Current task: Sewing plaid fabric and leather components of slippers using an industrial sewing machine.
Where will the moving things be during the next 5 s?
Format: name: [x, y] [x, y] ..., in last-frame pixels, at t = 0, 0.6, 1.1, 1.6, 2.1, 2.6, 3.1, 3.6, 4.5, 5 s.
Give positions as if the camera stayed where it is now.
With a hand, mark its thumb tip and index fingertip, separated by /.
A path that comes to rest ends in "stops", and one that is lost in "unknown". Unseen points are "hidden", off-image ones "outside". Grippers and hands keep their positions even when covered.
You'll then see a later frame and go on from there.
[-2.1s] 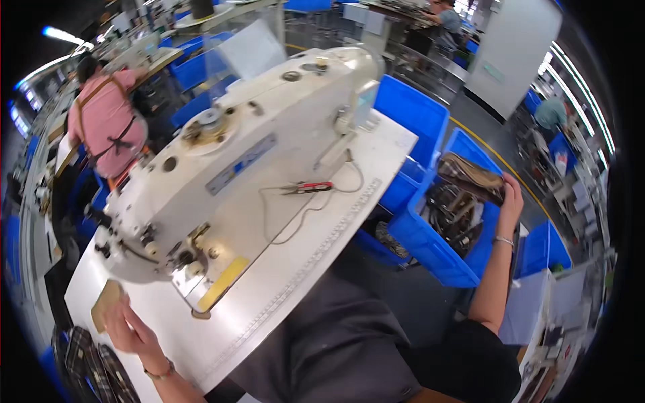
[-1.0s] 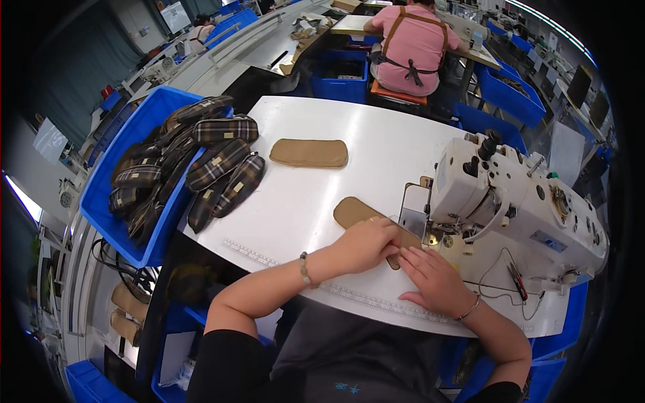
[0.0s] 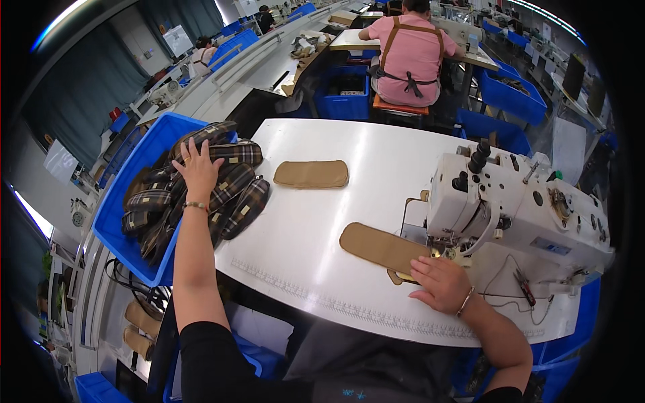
dark plaid fabric upper: [230, 153] [274, 178] [396, 316] [408, 334] [405, 325] [409, 329] [405, 326] [415, 320] [406, 322] [407, 323]
left hand: [217, 161]/[204, 146] [225, 171]/[222, 181] [373, 303]/[379, 298] [395, 296]/[391, 309] [397, 330]/[402, 317] [404, 329]/[411, 320] [404, 323]/[414, 314] [395, 300]/[396, 304] [399, 323]/[399, 317] [398, 327]/[401, 324]
right hand: [411, 296]/[416, 273] [408, 303]/[411, 280] [412, 309]/[398, 293] [411, 354]/[409, 347] [413, 311]/[410, 317] [412, 307]/[412, 312] [416, 302]/[415, 307] [422, 290]/[420, 295] [412, 318]/[415, 317] [411, 316]/[412, 316]

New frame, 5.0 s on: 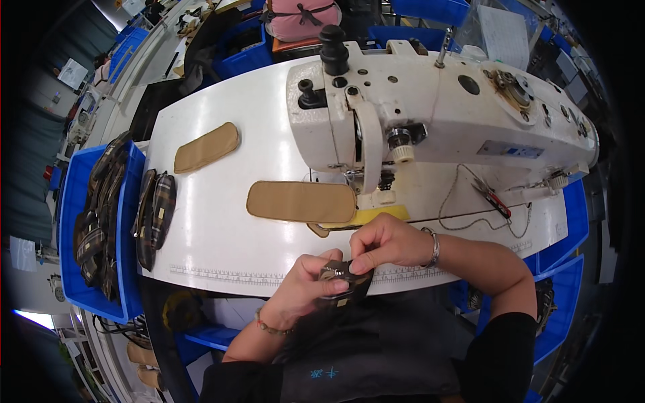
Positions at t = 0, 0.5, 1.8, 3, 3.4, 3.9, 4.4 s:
tan oval leather piece: [301, 201] [301, 201] [291, 199] [285, 191] [288, 192] [286, 186] [287, 181]
dark plaid fabric upper: [343, 285] [325, 293] [289, 216] [292, 214] [292, 214] [292, 201] [295, 198]
left hand: [343, 286]/[346, 280] [326, 271]/[328, 274] [336, 194]/[335, 189] [340, 199]/[338, 182] [340, 196]/[334, 182] [333, 171]/[337, 155] [333, 167]/[340, 150]
right hand: [354, 270]/[357, 269] [351, 298]/[351, 294] [359, 221]/[355, 211] [357, 236]/[354, 223] [359, 240]/[352, 222] [362, 217]/[351, 197] [369, 208]/[359, 194]

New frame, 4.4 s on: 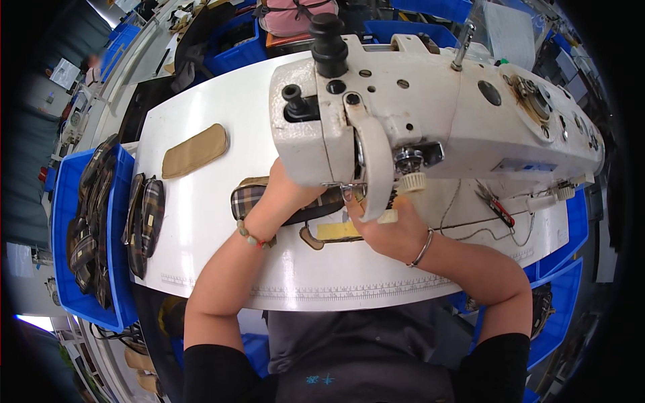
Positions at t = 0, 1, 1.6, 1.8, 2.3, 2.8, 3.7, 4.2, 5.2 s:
tan oval leather piece: [279, 186] [275, 180] [276, 182] [276, 183] [276, 188] [274, 197] [282, 249] [287, 256] hidden
dark plaid fabric upper: [288, 203] [282, 200] [282, 203] [282, 204] [282, 207] [284, 215] [303, 248] [312, 247] [312, 253]
left hand: [328, 171]/[335, 153] [325, 204]/[333, 190] [327, 203]/[331, 193] [328, 201]/[333, 191] [332, 205]/[336, 188] [331, 196]/[333, 177] [321, 194]/[323, 183] [334, 197]/[330, 175] [330, 212]/[335, 208]
right hand: [366, 211]/[355, 197] [354, 208]/[357, 205] [357, 214]/[361, 208] [359, 207]/[359, 202] [353, 214]/[349, 201] [357, 211]/[350, 205] [356, 237]/[340, 228] [357, 236]/[346, 224] [351, 253]/[349, 242]

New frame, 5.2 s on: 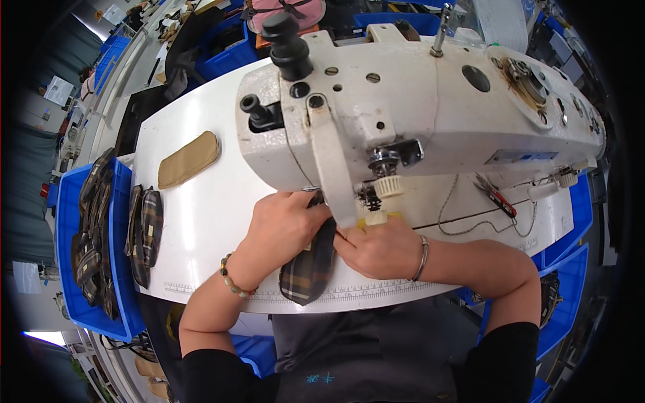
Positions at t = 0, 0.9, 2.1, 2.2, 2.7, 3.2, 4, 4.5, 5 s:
dark plaid fabric upper: [309, 254] [320, 249] [316, 232] [315, 232] [318, 234] [318, 221] [312, 207] [307, 200] [322, 203]
left hand: [325, 212]/[329, 207] [321, 211]/[314, 207] [315, 281]/[330, 240] [318, 273]/[333, 239] [325, 275]/[341, 243] [335, 260]/[342, 233] [314, 248]/[332, 218] [329, 245]/[334, 233] [325, 219]/[327, 202]
right hand: [349, 252]/[347, 241] [354, 242]/[357, 236] [352, 276]/[350, 258] [352, 277]/[347, 260] [354, 290]/[351, 275] [356, 281]/[354, 266] [351, 252]/[346, 236] [352, 259]/[347, 244] [344, 235]/[339, 221]

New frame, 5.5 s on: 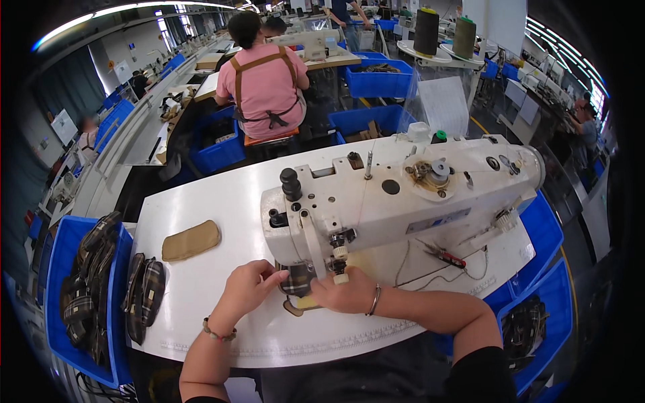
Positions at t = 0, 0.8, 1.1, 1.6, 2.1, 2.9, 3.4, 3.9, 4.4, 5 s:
dark plaid fabric upper: [297, 277] [300, 280] [301, 280] [303, 283] [300, 285] stops
left hand: [285, 273]/[268, 278] [302, 297]/[297, 269] [294, 293]/[300, 275] [295, 290]/[300, 279] [297, 289]/[299, 278] [297, 291]/[301, 277] [307, 291]/[305, 275] [310, 290]/[308, 279] stops
right hand: [324, 289]/[322, 284] [318, 291]/[312, 272] [317, 289]/[315, 277] [316, 286]/[319, 280] [316, 286]/[315, 281] [314, 282]/[312, 279] [317, 287]/[313, 280] [322, 291]/[317, 285] [323, 297]/[320, 290] [329, 309]/[329, 304]

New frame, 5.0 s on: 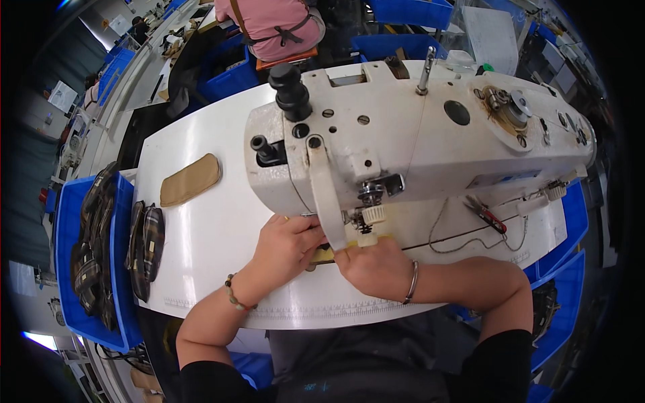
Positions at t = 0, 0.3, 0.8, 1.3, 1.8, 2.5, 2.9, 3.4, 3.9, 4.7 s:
dark plaid fabric upper: [319, 234] [317, 234] [315, 227] [313, 225] [313, 226] [313, 222] [310, 220] [274, 209] [274, 212] [275, 220]
left hand: [321, 239]/[326, 228] [317, 241]/[324, 231] [317, 230]/[321, 220] [320, 223]/[322, 207] [322, 227]/[324, 211] [320, 218]/[322, 194] [318, 217]/[320, 192] [316, 219]/[318, 195] [317, 216]/[319, 195] [315, 241]/[317, 218]
right hand: [346, 261]/[347, 255] [342, 261]/[338, 247] [346, 247]/[339, 230] [346, 249]/[331, 230] [351, 240]/[343, 231] [342, 232]/[344, 229] [343, 235]/[344, 230] [345, 244]/[335, 235] [338, 242]/[329, 231] [337, 239]/[335, 235]

